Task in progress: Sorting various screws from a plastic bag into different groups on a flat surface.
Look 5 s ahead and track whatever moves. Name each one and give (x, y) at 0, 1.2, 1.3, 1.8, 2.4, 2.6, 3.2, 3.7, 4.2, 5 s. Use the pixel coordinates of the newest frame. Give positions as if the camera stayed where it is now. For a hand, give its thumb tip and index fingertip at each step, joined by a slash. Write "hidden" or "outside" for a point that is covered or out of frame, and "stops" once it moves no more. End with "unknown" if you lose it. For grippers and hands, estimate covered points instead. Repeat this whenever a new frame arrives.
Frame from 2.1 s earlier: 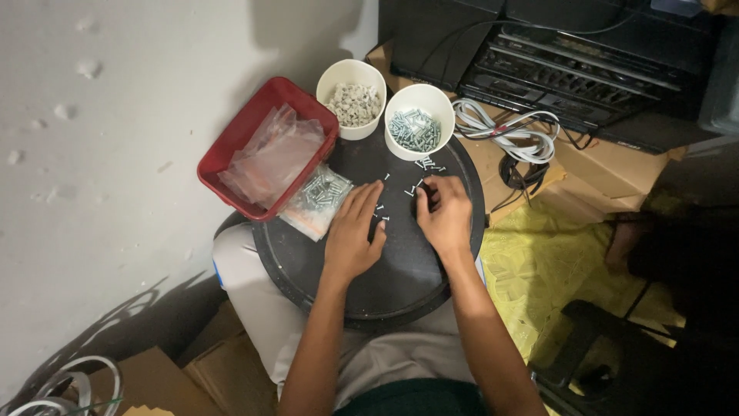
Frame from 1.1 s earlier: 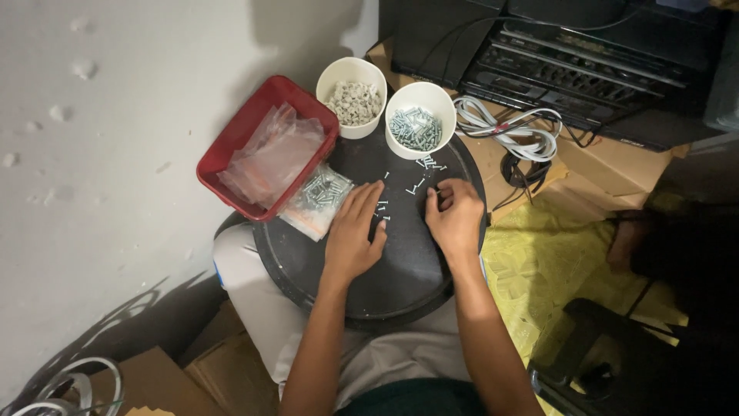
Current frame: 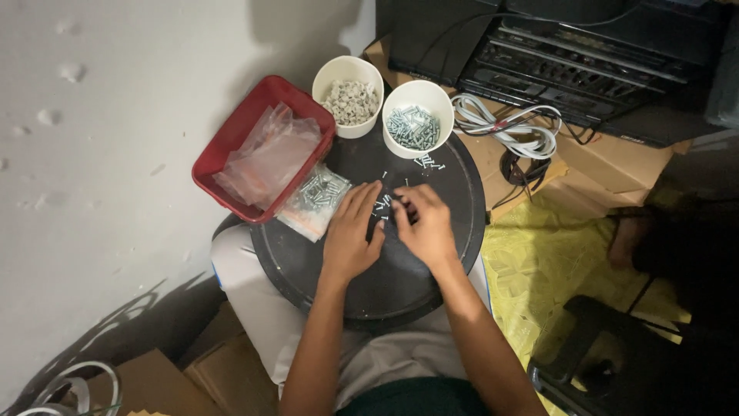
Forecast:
bunch of small silver screws: (387, 205) (392, 203) (392, 203) (392, 203) (392, 203) (392, 203) (385, 199) (372, 204) (375, 199) (383, 195)
left hand: (379, 221)/(380, 183) (379, 222)/(380, 184) (379, 221)/(380, 184) (379, 221)/(380, 184) (379, 220)/(380, 183) (379, 220)/(380, 184) (373, 227)/(371, 176) (353, 221)/(348, 177) (358, 217)/(351, 176) (366, 224)/(361, 174)
right hand: (397, 203)/(395, 192) (433, 176)/(434, 165) (432, 177)/(431, 165) (436, 183)/(433, 179) (434, 164)/(433, 156) (433, 173)/(435, 167) (388, 222)/(407, 182) (356, 213)/(357, 168) (360, 197)/(362, 196) (428, 177)/(415, 174)

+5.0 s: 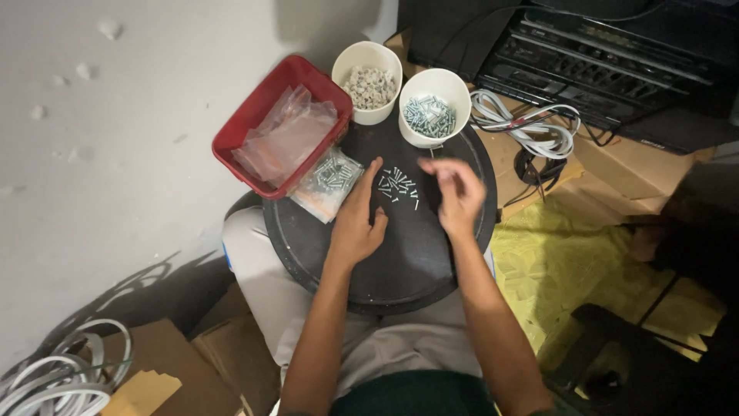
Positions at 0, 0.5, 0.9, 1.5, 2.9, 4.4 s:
right hand: (441, 167)/(429, 164) (416, 205)/(417, 203) (416, 205)/(418, 205) (414, 207)/(411, 195) (416, 210)/(410, 207) (407, 193)/(405, 187)

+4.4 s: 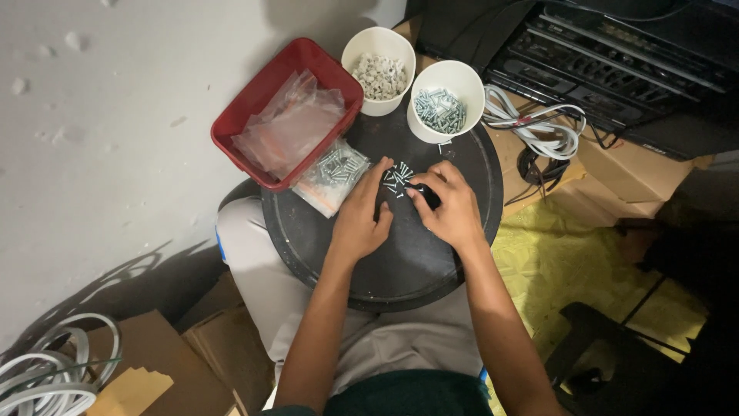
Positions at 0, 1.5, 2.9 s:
bunch of small silver screws: (400, 178) (400, 178) (385, 191)
left hand: (382, 203)/(387, 156) (380, 200)/(385, 154) (304, 171)/(314, 148)
right hand: (412, 188)/(411, 182) (417, 164)/(405, 162) (346, 132)/(340, 129)

